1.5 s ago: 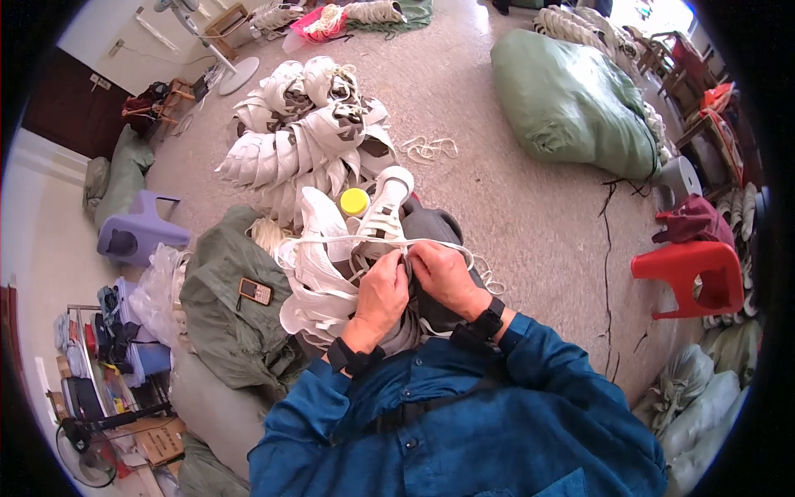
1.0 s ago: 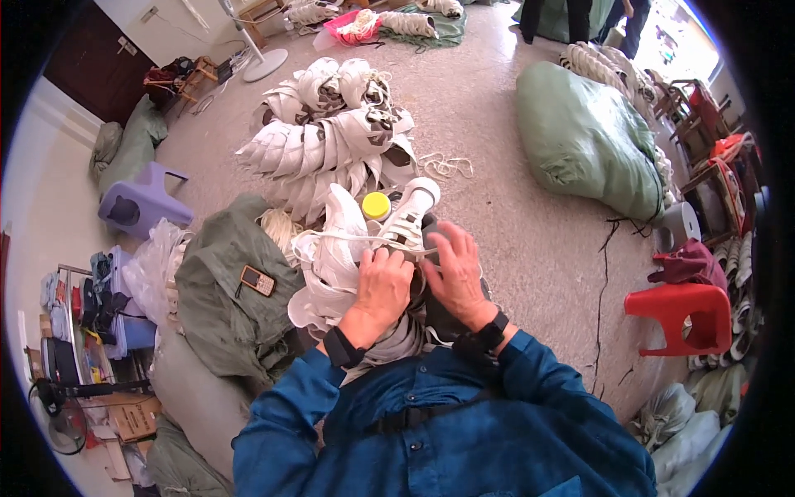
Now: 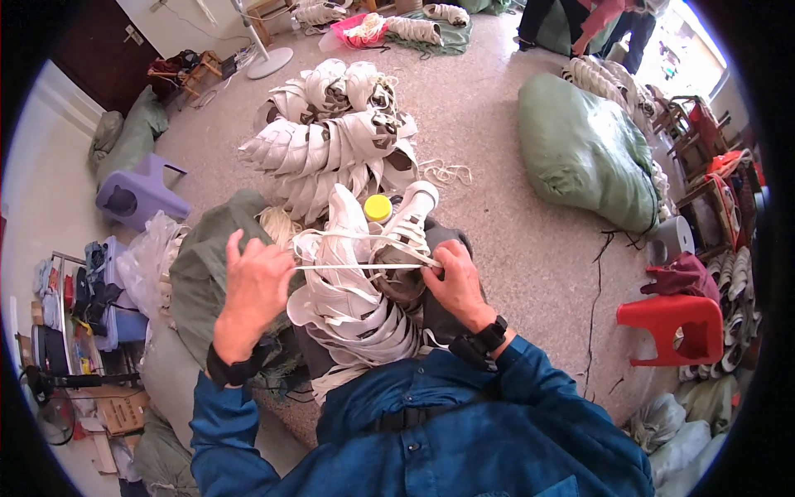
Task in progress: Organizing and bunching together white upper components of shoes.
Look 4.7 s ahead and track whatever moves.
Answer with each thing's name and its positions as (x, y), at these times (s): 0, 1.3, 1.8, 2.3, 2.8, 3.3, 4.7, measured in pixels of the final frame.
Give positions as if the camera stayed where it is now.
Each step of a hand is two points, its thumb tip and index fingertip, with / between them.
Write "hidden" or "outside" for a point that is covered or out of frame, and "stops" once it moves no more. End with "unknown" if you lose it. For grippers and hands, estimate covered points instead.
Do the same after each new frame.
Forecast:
left hand: (290, 267)/(288, 267) (380, 232)/(383, 229) (391, 234)/(386, 232) (389, 234)/(382, 234) (388, 240)/(385, 239) (389, 243)/(389, 244) (386, 236)/(381, 230)
right hand: (427, 267)/(439, 266) (490, 227)/(477, 237) (439, 263)/(432, 256) (390, 247)/(387, 250) (394, 250)/(388, 252) (398, 258)/(388, 255) (456, 280)/(457, 269)

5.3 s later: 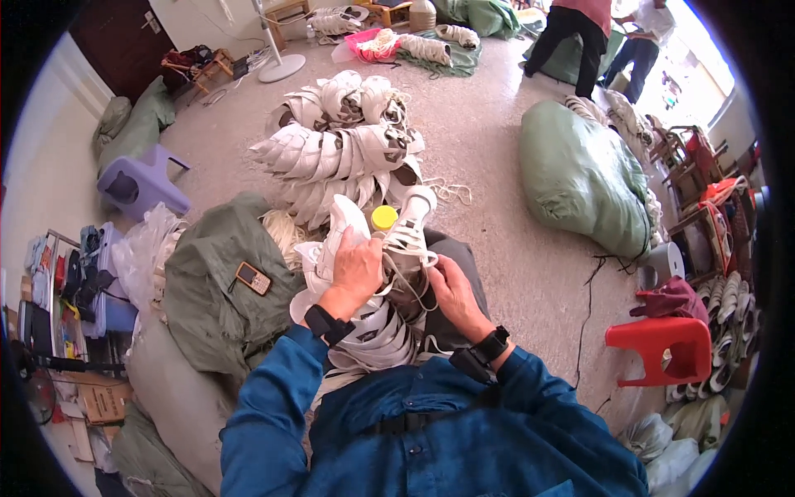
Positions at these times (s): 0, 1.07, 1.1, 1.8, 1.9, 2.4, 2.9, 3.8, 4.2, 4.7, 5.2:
white laced shoe upper: (409, 239) (406, 273) (407, 277) (408, 279) (409, 282) (404, 260) (459, 198) (428, 323) (442, 310) (454, 302) (455, 300)
nested bunch of white shoe uppers: (358, 308) (352, 300) (353, 300) (348, 302) (349, 303) (352, 295) (294, 277) (323, 324) (352, 303) (360, 318) (354, 306)
left hand: (374, 255)/(376, 249) (365, 314)/(365, 292) (362, 315)/(362, 294) (360, 292)/(354, 281) (360, 295)/(353, 283) (353, 277)/(349, 290) (225, 312)/(215, 297) (359, 332)/(344, 335) (385, 334)/(386, 324) (376, 354)/(365, 339) (405, 330)/(400, 308)
right hand: (430, 267)/(432, 255) (389, 243)/(382, 248) (394, 251)/(389, 253) (414, 285)/(409, 285) (421, 275)/(420, 269) (431, 250)/(423, 245) (546, 179)/(519, 155) (425, 354)/(428, 332) (384, 343)/(383, 340) (414, 353)/(428, 354) (419, 326)/(411, 326)

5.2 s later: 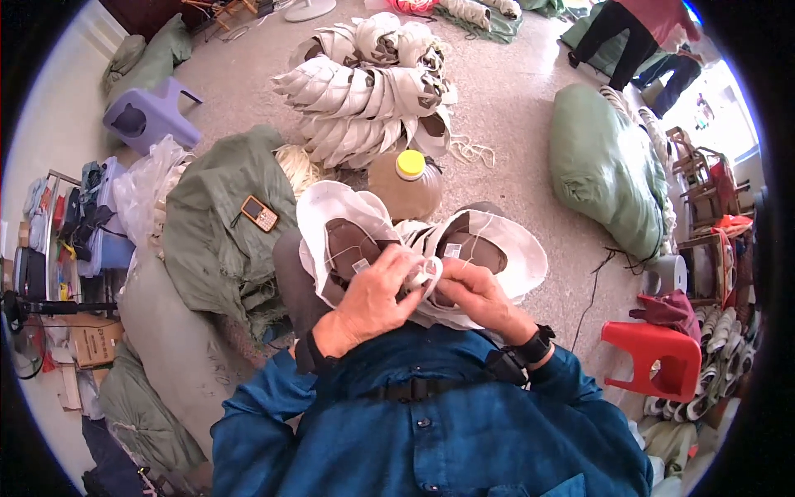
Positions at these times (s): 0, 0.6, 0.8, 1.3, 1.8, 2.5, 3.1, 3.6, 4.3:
white laced shoe upper: (482, 261) (476, 261) (473, 259) (459, 267) (469, 266) stops
left hand: (424, 285)/(422, 260) (390, 264)/(400, 259) (390, 267)/(399, 262) (387, 269)/(389, 271) (361, 251)/(355, 284) (405, 209)/(404, 223) (384, 284)/(366, 286) (391, 280)/(378, 284) (373, 231)/(378, 258)
right hand: (440, 283)/(431, 282) (552, 225)/(551, 216) (427, 271)/(429, 256) (439, 231)/(440, 270) (540, 174)/(530, 209) (415, 230)/(408, 245) (475, 226)/(486, 244) (446, 262)/(454, 284) (463, 272)/(469, 270)

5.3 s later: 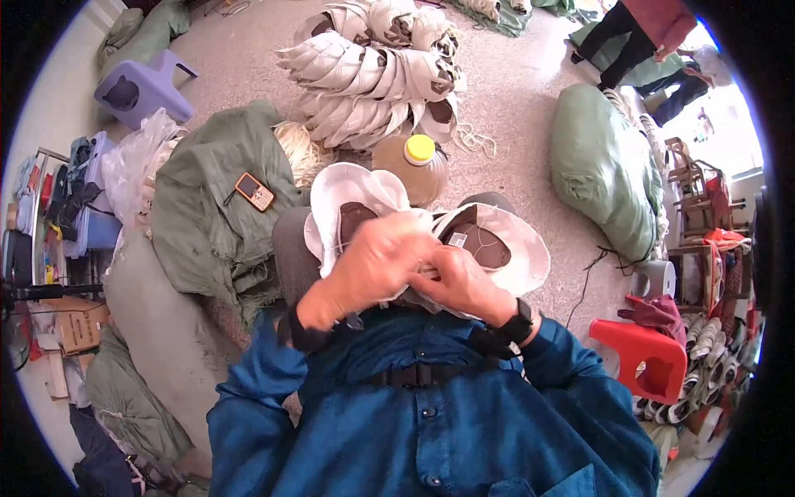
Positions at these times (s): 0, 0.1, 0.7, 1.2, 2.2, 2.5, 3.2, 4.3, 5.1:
white laced shoe upper: (484, 255) (490, 255) (484, 253) (483, 251) (479, 255) (481, 254) (478, 258) (454, 216) (373, 242)
nested bunch of white shoe uppers: (375, 236) (375, 236) (374, 234) (377, 232) (376, 231) (374, 232) (372, 233) (369, 228) (279, 236)
left hand: (435, 243)/(425, 253) (458, 275)/(460, 252) (438, 269)/(450, 239) (425, 260)/(433, 256) (401, 270)/(392, 270) (407, 254)/(404, 258) (390, 220)/(393, 236) (396, 229)/(405, 211) (232, 269)/(240, 256)
right hand: (412, 278)/(425, 268) (430, 273)/(432, 258) (472, 224)/(447, 225) (463, 299)/(457, 293) (452, 241)/(453, 237) (438, 249)/(438, 253) (445, 205)/(439, 223) (518, 198)/(481, 193) (390, 213)/(366, 223)

